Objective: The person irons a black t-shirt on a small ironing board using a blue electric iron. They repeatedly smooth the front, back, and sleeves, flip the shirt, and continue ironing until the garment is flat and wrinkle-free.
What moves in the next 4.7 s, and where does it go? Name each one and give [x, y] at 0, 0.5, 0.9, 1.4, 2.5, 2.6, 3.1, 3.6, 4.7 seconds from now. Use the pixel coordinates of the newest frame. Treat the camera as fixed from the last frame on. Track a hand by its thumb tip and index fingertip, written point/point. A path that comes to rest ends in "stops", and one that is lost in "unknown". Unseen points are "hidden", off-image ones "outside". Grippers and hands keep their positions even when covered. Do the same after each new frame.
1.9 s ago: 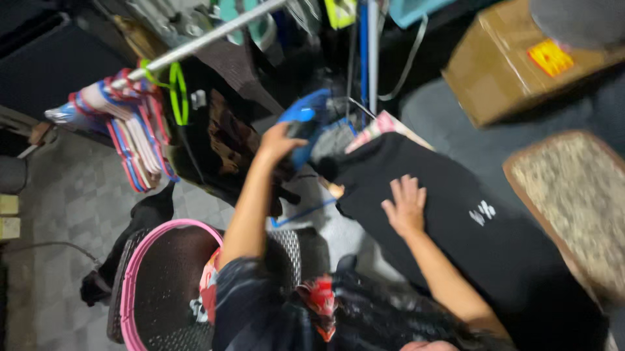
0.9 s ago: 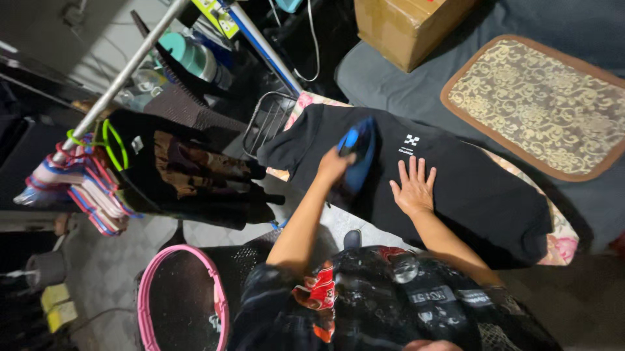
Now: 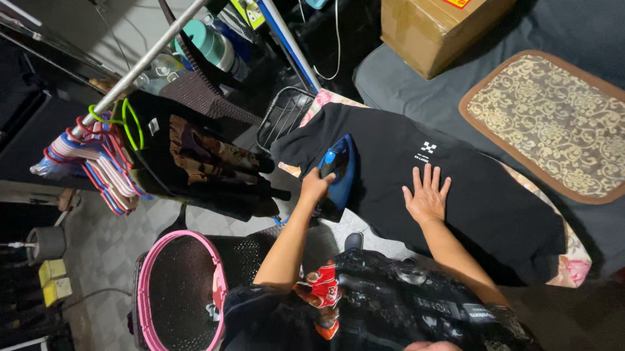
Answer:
blue electric iron: [336, 175] [345, 132] [354, 192] [391, 136] [431, 219] [448, 209] [478, 195] [514, 206] [522, 222]
black t-shirt with white logo: [415, 187] [415, 187] [415, 187] [415, 187] [430, 181] [432, 181] [432, 185] [435, 190] [441, 182]
left hand: [334, 174]/[324, 174] [346, 125]/[334, 125] [349, 194]/[345, 189] [395, 127]/[391, 124] [422, 226]/[417, 217] [443, 212]/[435, 203] [477, 197]/[470, 190] [520, 208]/[509, 202] [532, 234]/[521, 226]
right hand: [404, 187]/[416, 167] [405, 190]/[416, 169] [405, 189]/[417, 168] [434, 193]/[449, 173] [546, 203]/[555, 204] [554, 204]/[557, 204] [555, 226]/[556, 226] [585, 251]/[591, 249] [563, 207]/[567, 207]

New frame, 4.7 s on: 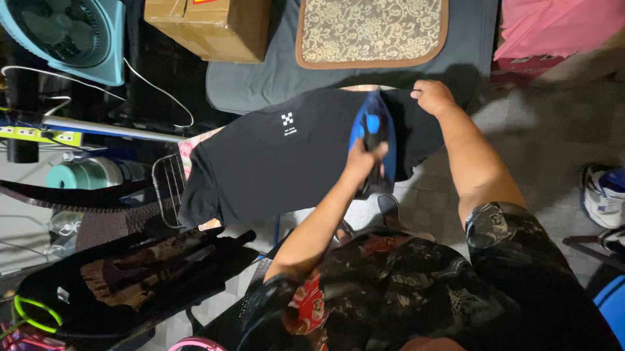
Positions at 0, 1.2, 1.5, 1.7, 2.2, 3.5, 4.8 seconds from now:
blue electric iron: [374, 141] [286, 147] [313, 120] [290, 169] [304, 113] [267, 136] [241, 230]
left hand: [386, 145]/[378, 144] [297, 138]/[294, 134] [330, 105]/[325, 102] [301, 164]/[297, 160] [322, 97]/[317, 98] [281, 113]/[278, 115] [264, 221]/[261, 220]
right hand: [411, 94]/[415, 90] [353, 137]/[355, 113] [354, 137]/[357, 114] [355, 137]/[359, 114] [353, 137]/[355, 113] [324, 159]/[321, 137] [276, 127]/[277, 116]

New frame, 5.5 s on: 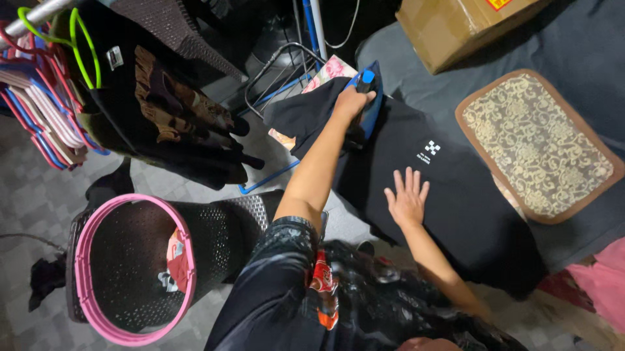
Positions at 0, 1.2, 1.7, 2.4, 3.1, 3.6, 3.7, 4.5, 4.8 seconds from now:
blue electric iron: [363, 105] [259, 113] [278, 89] [268, 92] [268, 92] [268, 92] [268, 92] [325, 98] [331, 126]
black t-shirt with white logo: [410, 180] [387, 171] [416, 196] [413, 198] [424, 207] [400, 186] [399, 178] [427, 191] [427, 191]
left hand: [372, 96]/[360, 94] [259, 108]/[253, 99] [279, 84]/[276, 80] [337, 138]/[327, 129] [303, 166]/[304, 156] [302, 144]/[298, 142] [296, 119]/[288, 111] [319, 105]/[312, 87] [333, 128]/[326, 108]
right hand: [385, 188]/[398, 169] [378, 124]/[389, 122] [409, 143]/[424, 131] [395, 133]/[406, 129] [352, 143]/[361, 135] [345, 97]/[352, 94] [343, 69]/[347, 57] [381, 158]/[403, 144] [381, 159]/[406, 148]

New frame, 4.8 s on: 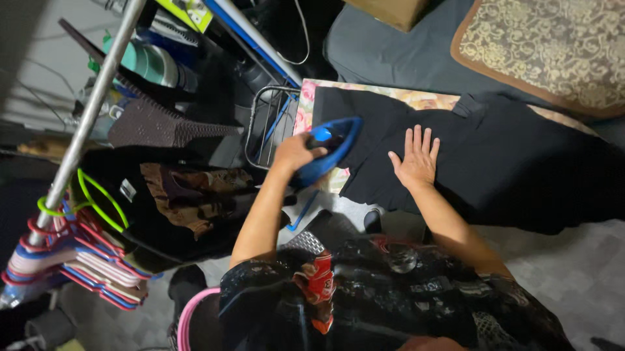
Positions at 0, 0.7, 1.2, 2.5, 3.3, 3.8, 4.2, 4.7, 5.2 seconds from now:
blue electric iron: [325, 150] [341, 151] [337, 141] [345, 106] [320, 122] [370, 103] [328, 142] [255, 120] [264, 120]
left hand: [326, 154]/[312, 138] [344, 152]/[330, 140] [338, 144]/[327, 134] [344, 96]/[324, 101] [322, 120]/[303, 113] [370, 104]/[354, 97] [328, 145]/[312, 137] [275, 108]/[263, 119] [273, 115]/[255, 118]
right hand: [391, 155]/[411, 131] [399, 139]/[412, 121] [388, 98]/[393, 91] [375, 140]/[382, 116] [371, 141]/[384, 116] [370, 144]/[389, 117] [371, 143]/[390, 117] [375, 144]/[394, 118] [389, 145]/[399, 118]

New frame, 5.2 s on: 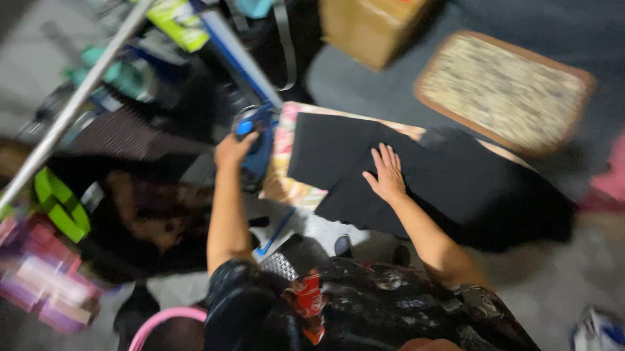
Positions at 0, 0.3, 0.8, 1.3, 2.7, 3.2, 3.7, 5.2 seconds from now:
blue electric iron: [254, 144] [310, 125] [310, 125] [310, 125] [310, 125] [310, 125] [201, 163] [507, 206]
black t-shirt with white logo: [430, 185] [430, 185] [426, 185] [383, 174] [357, 156] [357, 177] stops
left hand: [258, 136]/[239, 137] [352, 127]/[347, 116] [367, 145]/[365, 135] [247, 124]/[244, 121] [431, 129]/[431, 114] [288, 156]/[284, 152] [242, 145]/[231, 137] [449, 178]/[437, 157]
right hand: [365, 173]/[376, 149] [504, 177]/[527, 163] [527, 192]/[545, 185] [496, 160]/[505, 159] [495, 164]/[510, 151] [390, 178]/[402, 155] [299, 183]/[292, 159] [475, 184]/[489, 183]

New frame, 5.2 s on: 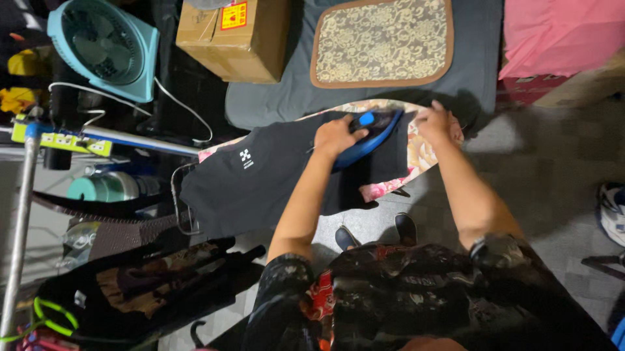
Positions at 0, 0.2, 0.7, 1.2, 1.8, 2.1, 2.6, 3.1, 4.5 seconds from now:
blue electric iron: [365, 138] [373, 135] [365, 155] [382, 149] [404, 168] [382, 174] [376, 155] [408, 214] [425, 182]
black t-shirt with white logo: [283, 175] [283, 175] [301, 172] [313, 167] [307, 174] [307, 169] [304, 171] [300, 186] [304, 179]
left hand: [366, 134]/[351, 122] [375, 128]/[358, 117] [354, 149]/[347, 126] [359, 135]/[353, 117] [378, 158]/[380, 142] [348, 161]/[353, 143] [374, 134]/[361, 123] [430, 183]/[433, 186] [444, 151]/[440, 165]
right hand: [408, 124]/[421, 117] [401, 167]/[417, 160] [408, 176]/[418, 174] [424, 175]/[424, 177] [424, 173]/[424, 175] [421, 173]/[421, 174] [427, 172]/[430, 174] [430, 128]/[443, 114] [458, 82]/[448, 94]

